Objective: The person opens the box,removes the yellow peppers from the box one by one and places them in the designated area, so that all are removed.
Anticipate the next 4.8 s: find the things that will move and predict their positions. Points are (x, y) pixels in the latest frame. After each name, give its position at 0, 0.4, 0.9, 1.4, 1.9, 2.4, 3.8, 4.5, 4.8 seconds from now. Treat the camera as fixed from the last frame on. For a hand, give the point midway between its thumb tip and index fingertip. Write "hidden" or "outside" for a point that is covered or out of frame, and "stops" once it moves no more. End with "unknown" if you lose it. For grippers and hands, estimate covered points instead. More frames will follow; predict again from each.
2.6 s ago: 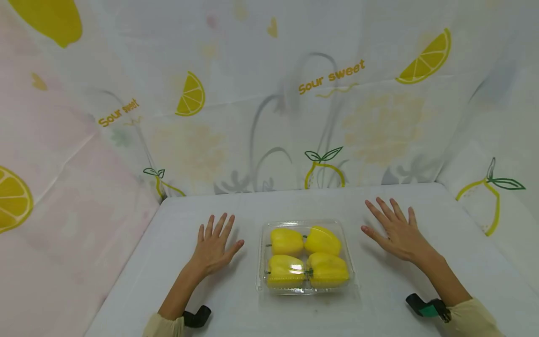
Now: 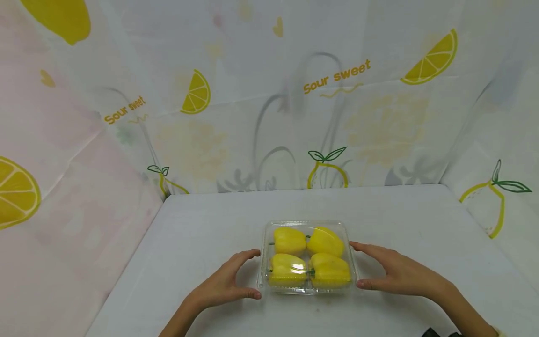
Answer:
right hand: (349, 264) (348, 264) (349, 264) (350, 264) (350, 263) (350, 262) (356, 293) stops

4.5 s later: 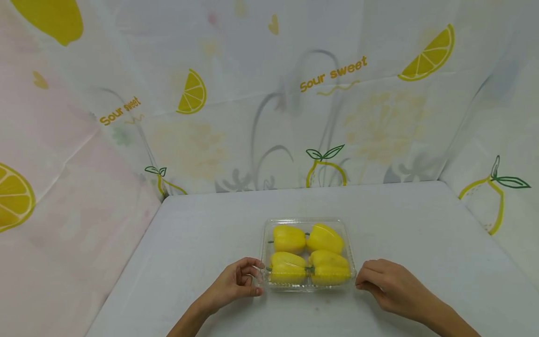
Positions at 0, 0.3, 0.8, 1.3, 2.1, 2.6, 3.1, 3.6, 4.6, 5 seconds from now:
clear plastic clamshell box: (307, 255) (307, 255) (308, 254) (309, 253) (307, 247) (307, 243) (307, 241) (308, 242) (308, 247) (308, 247)
right hand: (355, 290) (354, 289) (357, 282) (361, 257) (349, 193) (341, 174) (334, 180) (332, 186) (330, 201) (332, 204)

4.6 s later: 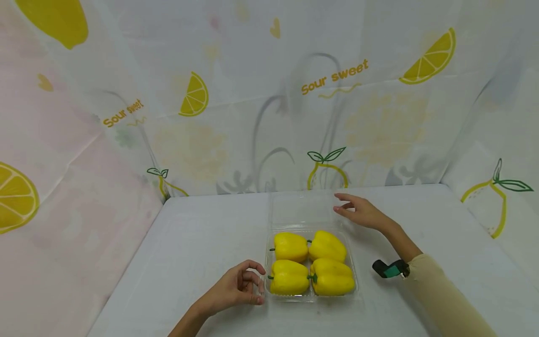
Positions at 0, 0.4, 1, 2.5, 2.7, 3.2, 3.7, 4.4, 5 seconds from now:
yellow bell pepper: (333, 277) (333, 277) (333, 277) (333, 277) (333, 277) (333, 277) (333, 278) (332, 273) (339, 260)
right hand: (332, 204) (333, 206) (329, 216) (324, 268) (324, 272) (323, 277) (324, 277) (327, 271) (336, 256)

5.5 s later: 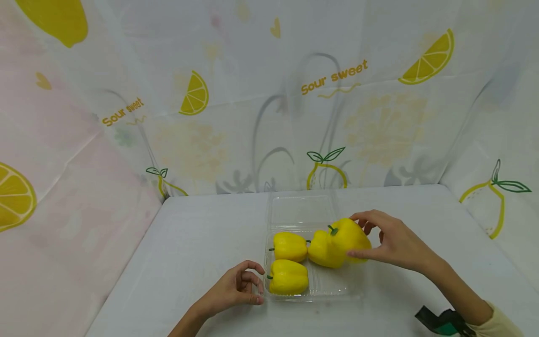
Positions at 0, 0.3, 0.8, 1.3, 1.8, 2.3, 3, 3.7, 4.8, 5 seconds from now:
yellow bell pepper: (349, 242) (355, 233) (364, 227) (369, 231) (368, 236) (367, 237) stops
right hand: (346, 239) (354, 229) (364, 223) (367, 226) (367, 232) (364, 233) (362, 232) (343, 237) (306, 263) (302, 264)

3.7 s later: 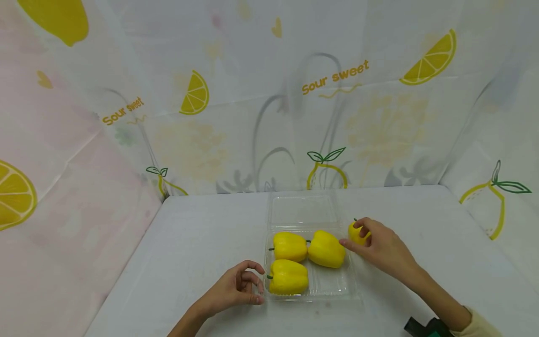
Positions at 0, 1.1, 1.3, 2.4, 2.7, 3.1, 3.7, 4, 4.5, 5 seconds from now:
right hand: (344, 237) (306, 263) (302, 264) (286, 279) (283, 277) (282, 277) (283, 274) (284, 270) (286, 266) (288, 267)

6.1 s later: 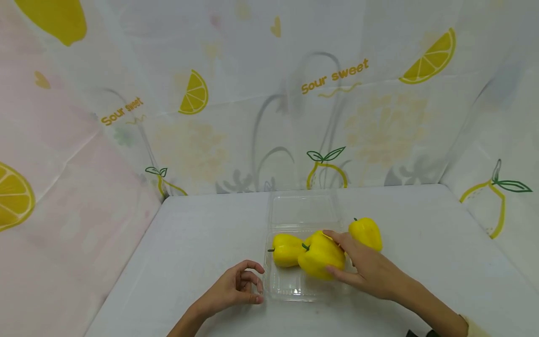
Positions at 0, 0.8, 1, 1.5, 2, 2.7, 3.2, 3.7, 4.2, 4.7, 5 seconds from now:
yellow bell pepper: (322, 258) (347, 239) (352, 234) (370, 222) (385, 216) (396, 221) (395, 229) stops
right hand: (320, 252) (347, 234) (353, 230) (368, 218) (385, 212) (397, 216) (395, 224) (391, 226) (392, 223) (383, 223) (372, 225)

